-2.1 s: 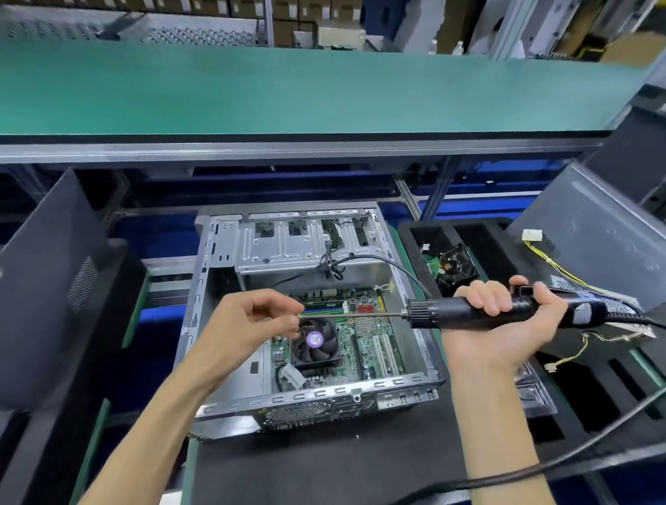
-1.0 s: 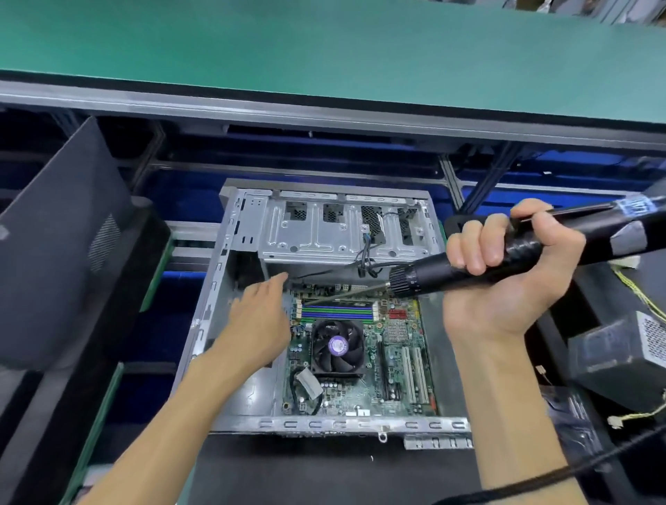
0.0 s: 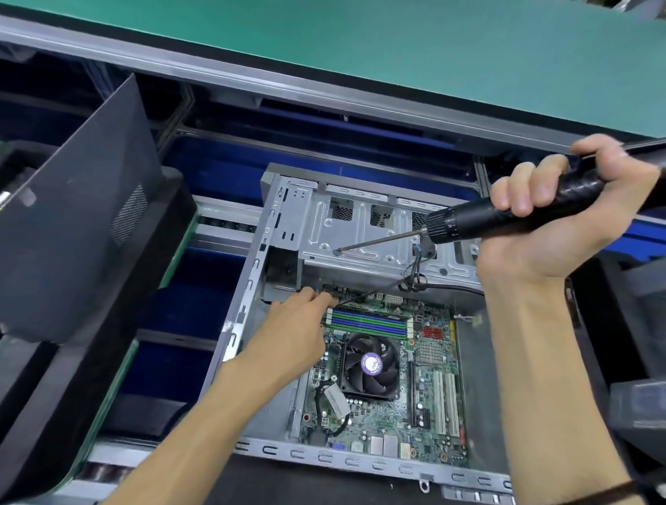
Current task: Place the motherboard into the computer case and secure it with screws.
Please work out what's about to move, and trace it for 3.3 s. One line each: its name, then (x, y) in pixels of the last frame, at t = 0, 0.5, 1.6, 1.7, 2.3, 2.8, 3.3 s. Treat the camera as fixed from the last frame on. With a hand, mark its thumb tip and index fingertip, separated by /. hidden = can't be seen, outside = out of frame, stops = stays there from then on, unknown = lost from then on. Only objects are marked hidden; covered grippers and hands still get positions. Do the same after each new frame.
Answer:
black electric screwdriver: (557, 195) (543, 193) (390, 159) (385, 163) (364, 171) stops
left hand: (313, 321)/(335, 293) (298, 325)/(336, 292) (309, 339)/(334, 300) stops
right hand: outside (561, 151)/(542, 156) (347, 157)/(350, 166) (342, 163)/(344, 170) (324, 171)/(326, 180) (322, 172)/(326, 180) (319, 176)/(325, 185)

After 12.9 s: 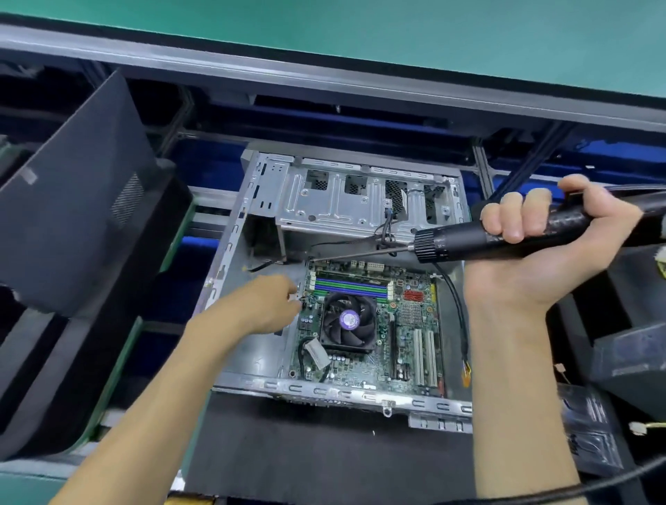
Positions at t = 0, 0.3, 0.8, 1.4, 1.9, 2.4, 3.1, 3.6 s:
black electric screwdriver: (546, 227) (518, 213) (459, 189) (394, 185) (356, 187) (324, 182) (312, 177) (329, 182)
left hand: (298, 298)/(298, 289) (295, 316)/(308, 296) (299, 335)/(308, 321) (303, 338)/(310, 323) (301, 341)/(306, 335) stops
right hand: (553, 184)/(538, 195) (526, 178)/(508, 181) (438, 168)/(427, 170) (360, 176)/(357, 176) (320, 186)/(316, 188) (287, 188)/(282, 191) (276, 187)/(277, 190) (289, 184)/(287, 181)

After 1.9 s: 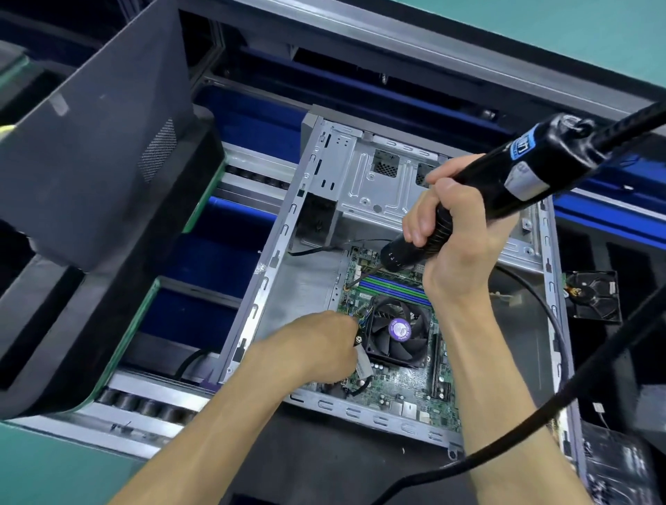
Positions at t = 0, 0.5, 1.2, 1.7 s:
black electric screwdriver: (487, 192) (449, 178) (432, 170) (456, 181)
right hand: (434, 181)/(429, 183) (393, 177)/(387, 180) (375, 173)/(383, 179) (396, 172)/(399, 169)

